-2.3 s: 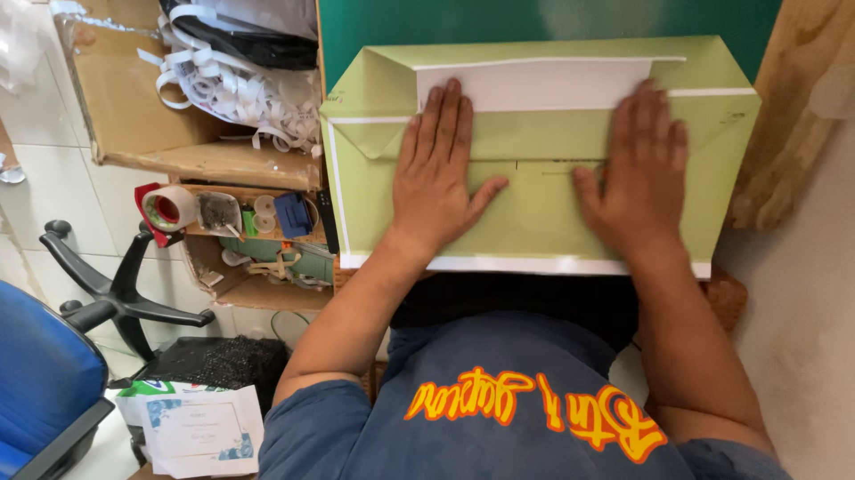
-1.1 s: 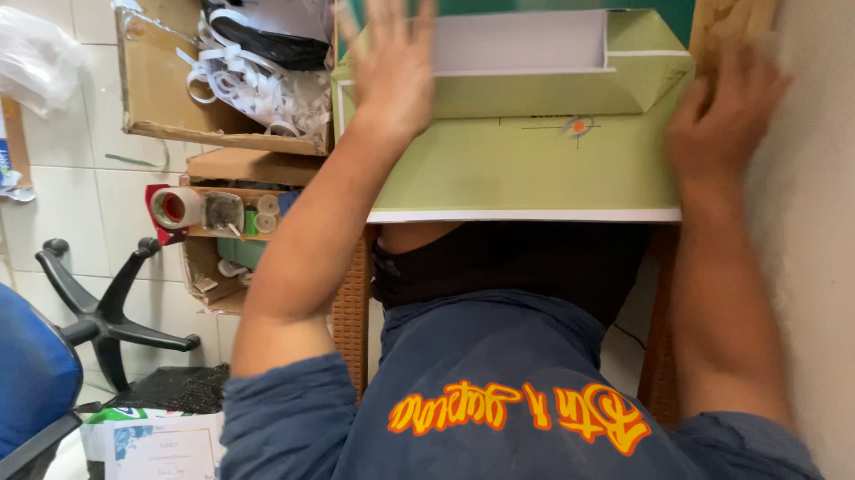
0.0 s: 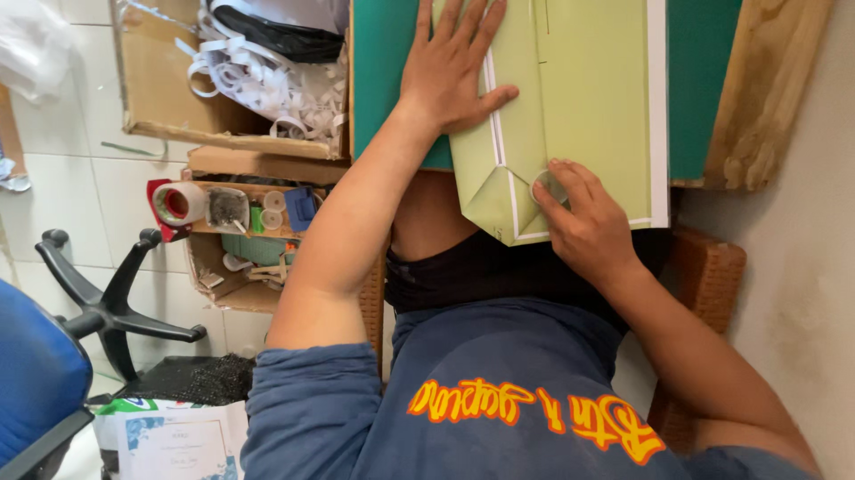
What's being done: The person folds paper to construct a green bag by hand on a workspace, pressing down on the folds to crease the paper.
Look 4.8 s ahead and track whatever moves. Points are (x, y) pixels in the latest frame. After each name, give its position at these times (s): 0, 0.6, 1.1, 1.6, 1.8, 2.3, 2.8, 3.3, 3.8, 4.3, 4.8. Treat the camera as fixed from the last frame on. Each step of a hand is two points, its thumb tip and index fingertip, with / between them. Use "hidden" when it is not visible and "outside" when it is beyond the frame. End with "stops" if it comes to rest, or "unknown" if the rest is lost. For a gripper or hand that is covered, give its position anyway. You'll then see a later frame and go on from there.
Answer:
green paper bag: (554, 73) (542, 59) (557, 67) (573, 75) (577, 78) (574, 75) (592, 64) (575, 99) (540, 132) (517, 133) (482, 125)
round clear plastic lid: (552, 188) (554, 176) (556, 167) (551, 193) (542, 164) (486, 2) outside (470, 223) (740, 75) stops
left hand: (511, 88)/outside (495, 71)/outside unknown

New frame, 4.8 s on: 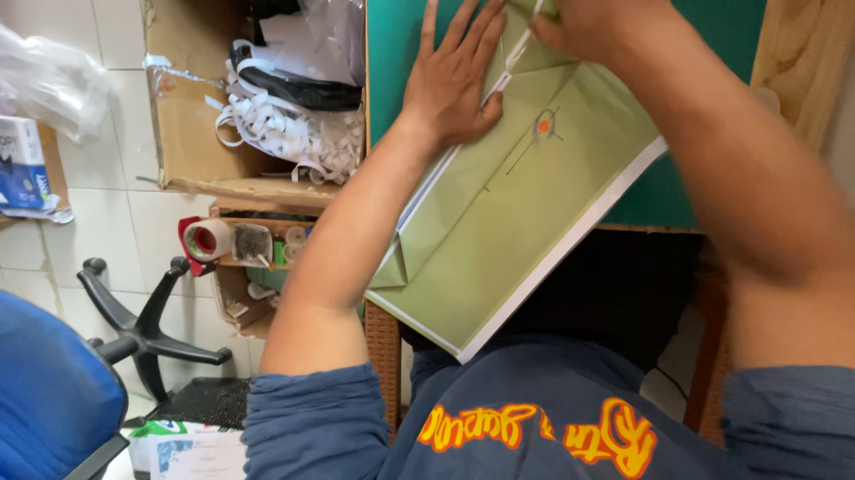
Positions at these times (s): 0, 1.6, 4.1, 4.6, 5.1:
green paper bag: (497, 173) (437, 175) (441, 163) (438, 156) (435, 149)
round clear plastic lid: (764, 103) (709, 147) hidden (602, 174) (590, 178)
left hand: (496, 100)/(493, 18) (516, 63)/(523, 20) (512, 58)/(502, 17) unknown

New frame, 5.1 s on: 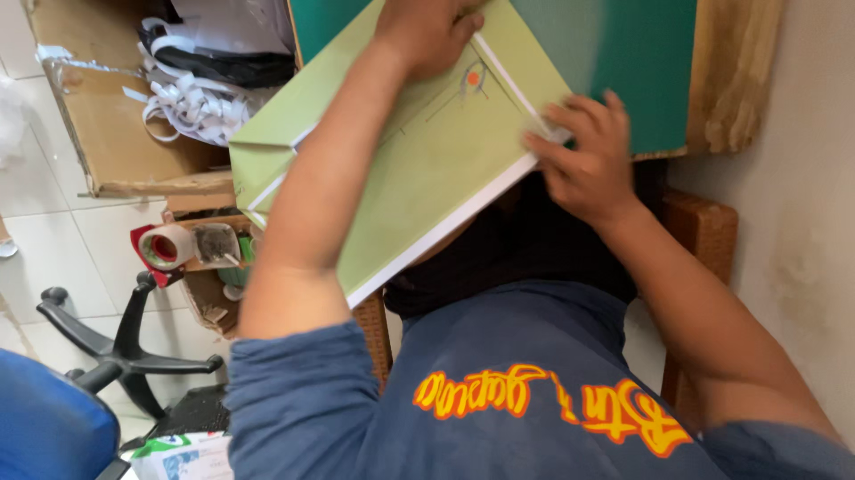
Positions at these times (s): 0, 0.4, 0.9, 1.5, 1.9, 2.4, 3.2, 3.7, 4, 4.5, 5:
green paper bag: (398, 133) (407, 123) (483, 108) (496, 165) (508, 156) (504, 143) (513, 128) (516, 139) (509, 140) (514, 139) (514, 128)
round clear plastic lid: (557, 132) (712, 75) stops
left hand: (477, 22)/(471, 14) (371, 26)/(358, 11) (529, 335)/(542, 316) (470, 56)/outside (415, 72)/(382, 9) (408, 34)/(409, 22) (480, 95)/outside (431, 49)/outside (417, 54)/(385, 30) (424, 50)/(423, 18) (482, 85)/outside
right hand: (535, 148)/(526, 137) (701, 104)/(701, 82) (527, 94)/(568, 32) (483, 93)/(481, 8) (469, 75)/(467, 3) (471, 58)/outside (473, 44)/outside (481, 45)/outside (482, 50)/outside (482, 48)/outside (481, 36)/outside

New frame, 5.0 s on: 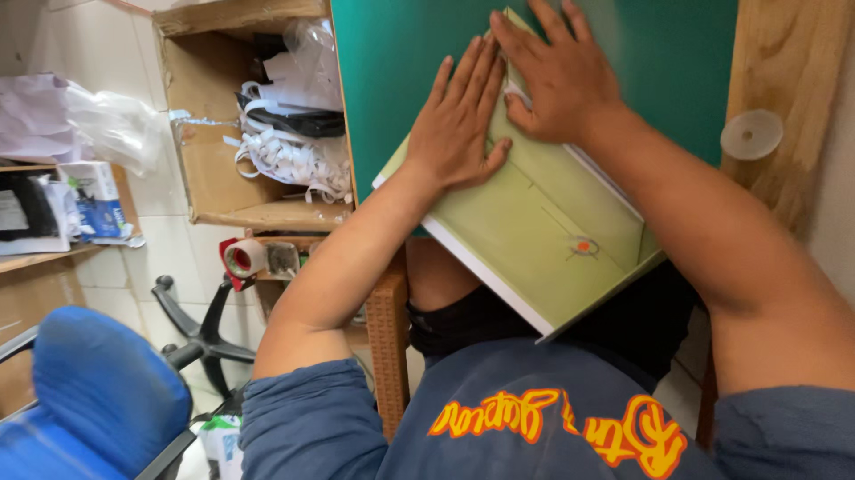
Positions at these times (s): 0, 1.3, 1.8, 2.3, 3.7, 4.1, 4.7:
green paper bag: (537, 180) (442, 109) (434, 99) (433, 96) (433, 90) (443, 84) (407, 113)
round clear plastic lid: (751, 135) (778, 129) (579, 128) (604, 44) (591, 12) (599, 93) (609, 207)
left hand: (508, 138)/(495, 52) (549, 129)/(545, 103) (530, 138)/(533, 81) (533, 139)/(534, 80) (542, 134)/(542, 69) (554, 129)/(555, 63) (537, 137)/(547, 130)
right hand: (512, 92)/(498, 21) (777, 148)/(789, 114) (556, 146)/(552, 126) (575, 64)/(583, 64) (582, 54)/(566, 45) unknown

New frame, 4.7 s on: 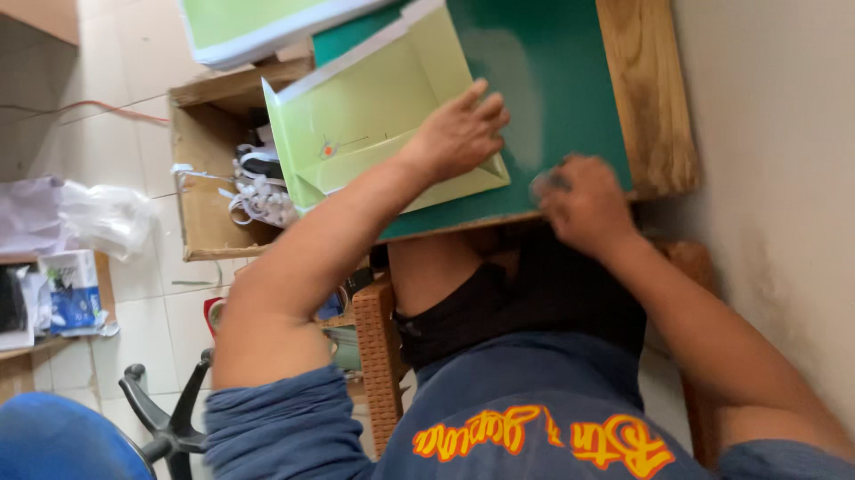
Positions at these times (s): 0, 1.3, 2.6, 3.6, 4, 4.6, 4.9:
green paper bag: (385, 123) outside stops
round clear plastic lid: (550, 185) (620, 122) (607, 114) (595, 115) stops
left hand: (485, 134)/(493, 131) outside/(524, 6) (461, 165)/(464, 155) (464, 169)/(467, 159) (516, 215)/(520, 175) (524, 203)/(512, 181) (514, 201)/(507, 161)
right hand: (548, 199)/(546, 188) (599, 137)/(603, 120) (603, 126)/(607, 106) (567, 156)/(570, 122) (522, 215)/(505, 197) (526, 210)/(512, 206) (521, 204)/(505, 181)

